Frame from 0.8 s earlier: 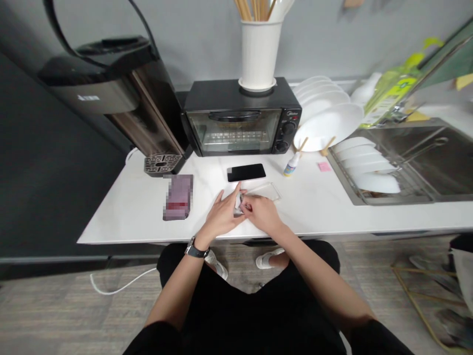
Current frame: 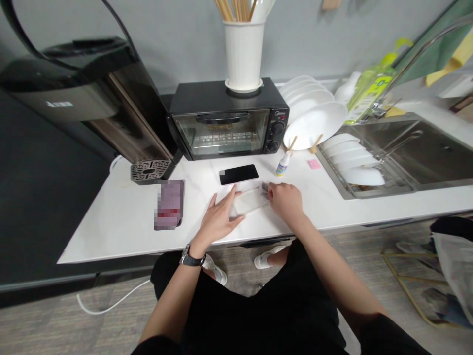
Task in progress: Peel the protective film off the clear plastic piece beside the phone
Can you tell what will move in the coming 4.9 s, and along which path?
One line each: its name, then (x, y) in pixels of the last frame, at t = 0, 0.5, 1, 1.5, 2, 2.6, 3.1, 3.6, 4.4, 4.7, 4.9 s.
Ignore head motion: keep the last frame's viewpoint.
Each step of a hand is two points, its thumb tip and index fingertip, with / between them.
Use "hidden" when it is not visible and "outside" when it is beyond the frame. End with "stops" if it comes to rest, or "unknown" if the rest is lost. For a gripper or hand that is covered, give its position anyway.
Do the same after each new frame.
small crumpled gray-white wipe: (265, 189) (257, 196) (237, 205) (236, 204) (234, 205) (240, 204) (239, 205) (235, 205) (252, 187) (255, 197) (249, 188)
right hand: (270, 193)/(270, 194) (263, 201)/(264, 204) (245, 210)/(248, 212) (244, 210)/(245, 212) (241, 208)/(242, 210) (249, 208)/(251, 210) (248, 210)/(250, 211) (242, 209)/(245, 210) (257, 193)/(258, 195) (260, 199)/(263, 202) (252, 193)/(254, 193)

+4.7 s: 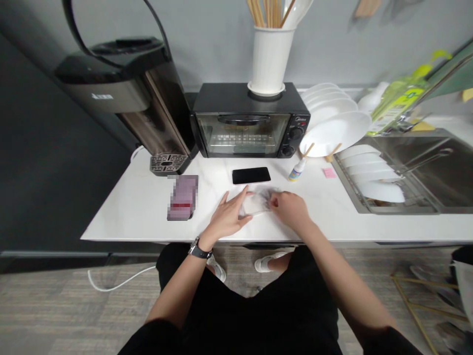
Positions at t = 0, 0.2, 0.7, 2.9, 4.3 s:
small crumpled gray-white wipe: (267, 198) (262, 189) (251, 194) (245, 203) (261, 198)
left hand: (251, 217)/(250, 187) (251, 216)/(251, 188) (252, 217)/(253, 189) (248, 216)/(251, 218) (252, 216)/(256, 215)
right hand: (272, 201)/(274, 204) (265, 194)/(266, 195) (259, 199)/(259, 200) (256, 230)/(244, 215) (267, 223)/(257, 206)

